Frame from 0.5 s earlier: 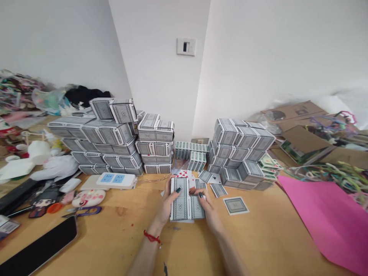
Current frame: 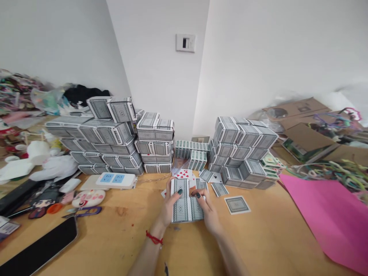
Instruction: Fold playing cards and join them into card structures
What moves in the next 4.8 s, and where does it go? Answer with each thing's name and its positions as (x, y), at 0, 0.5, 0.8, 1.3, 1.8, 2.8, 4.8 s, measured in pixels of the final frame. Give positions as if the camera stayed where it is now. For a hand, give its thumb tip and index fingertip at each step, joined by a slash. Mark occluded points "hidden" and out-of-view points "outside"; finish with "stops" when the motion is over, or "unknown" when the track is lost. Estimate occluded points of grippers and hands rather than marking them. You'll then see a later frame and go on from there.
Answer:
L-shaped grey card structure: (186, 202) (188, 200) (190, 196) (186, 188) (187, 188) (193, 200) (196, 190)
right hand: (200, 196)/(196, 198) (203, 194)/(201, 194) (206, 193)/(208, 186) (207, 197)/(203, 182) (211, 193)/(202, 180) (203, 193)/(200, 183) (215, 191)/(210, 180)

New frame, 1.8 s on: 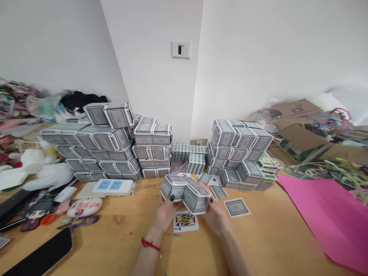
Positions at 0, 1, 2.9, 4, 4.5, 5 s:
L-shaped grey card structure: (186, 192) (192, 205) (194, 193) (227, 166) (253, 150) (235, 189)
left hand: (174, 199)/(175, 185) (172, 193)/(174, 187) (194, 207)/(180, 188) (230, 175)/(217, 154) (248, 147)/(240, 143) (224, 173)/(220, 173)
right hand: (210, 197)/(201, 184) (203, 197)/(199, 187) (215, 195)/(209, 183) (215, 195)/(210, 192) (226, 191)/(228, 184) (258, 209)/(247, 187)

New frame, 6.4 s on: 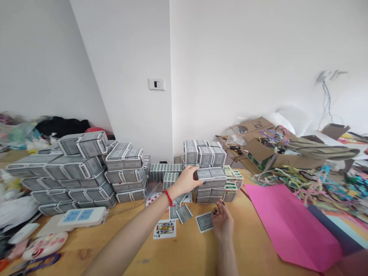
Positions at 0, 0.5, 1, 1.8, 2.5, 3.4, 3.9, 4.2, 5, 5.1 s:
grey-backed playing card: (205, 222) (205, 222) (210, 224) (187, 245) (190, 236) (197, 227) stops
red hearts playing card: hidden hidden hidden hidden hidden (167, 225) (172, 216) (169, 212) (168, 214) (166, 215)
left hand: (203, 183)/(201, 170) (201, 185)/(205, 174) (168, 210)/(174, 206) (155, 230)/(164, 219) (152, 217)/(162, 208) (153, 229)/(161, 214) (146, 219)/(154, 209) (157, 227)/(164, 217) (156, 226)/(152, 210) (154, 219)/(150, 207)
right hand: (223, 206)/(221, 201) (220, 206)/(218, 201) (224, 211)/(224, 208) (191, 230)/(192, 223) (189, 246)/(189, 229) (173, 221)/(174, 219) (180, 218)/(182, 218) (170, 218)/(170, 218) stops

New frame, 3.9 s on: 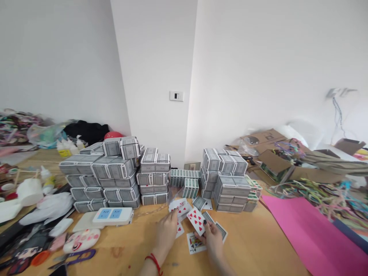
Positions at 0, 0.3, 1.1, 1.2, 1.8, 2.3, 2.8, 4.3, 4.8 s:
red hearts playing card: (197, 220) (195, 215) (195, 217) (193, 218) (190, 221) stops
red hearts playing card: (183, 209) (182, 211) (184, 216) (183, 217) (184, 216) (184, 220) (184, 221) (190, 218) (192, 218)
left hand: (173, 221)/(179, 212) (186, 228)/(192, 219) (184, 227)/(180, 211) (181, 221)/(177, 209) (183, 219)/(182, 217) (181, 218)/(185, 221) (183, 221)/(187, 217) (187, 220)/(188, 219) (186, 220)/(187, 220)
right hand: (206, 222)/(205, 223) (197, 221)/(195, 221) (198, 222)/(196, 222) (196, 221)/(194, 221) (194, 219)/(191, 217) (194, 221)/(191, 219) (194, 221)/(191, 221) stops

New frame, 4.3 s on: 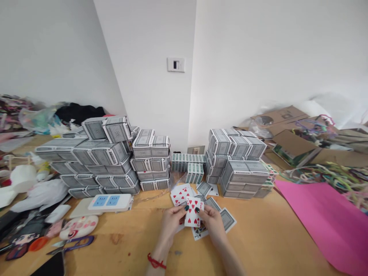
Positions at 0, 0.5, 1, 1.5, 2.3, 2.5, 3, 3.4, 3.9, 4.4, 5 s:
left hand: (189, 209)/(190, 207) (189, 209)/(190, 208) (190, 209)/(190, 209) (188, 209)/(188, 214) (185, 209)/(183, 218) (185, 208)/(183, 216) (185, 209)/(186, 210) (182, 207)/(183, 215) (181, 208)/(183, 214) (181, 207)/(183, 213) (184, 209)/(185, 215)

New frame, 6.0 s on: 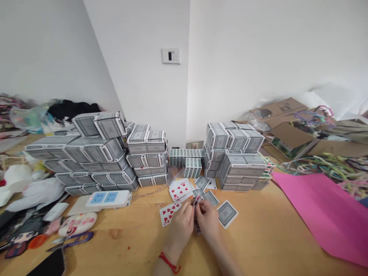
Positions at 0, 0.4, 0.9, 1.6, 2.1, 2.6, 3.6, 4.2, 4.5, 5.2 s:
red hearts playing card: (194, 205) (194, 204) (197, 204) (195, 203) (195, 204) (194, 204) (189, 201) stops
left hand: (192, 210)/(197, 208) (190, 210)/(196, 210) (193, 213)/(199, 212) (192, 211)/(198, 208) (191, 211)/(197, 207) (190, 209)/(195, 208) (184, 206)/(188, 207) (182, 205)/(185, 210) (182, 205)/(185, 209) (184, 206)/(188, 207)

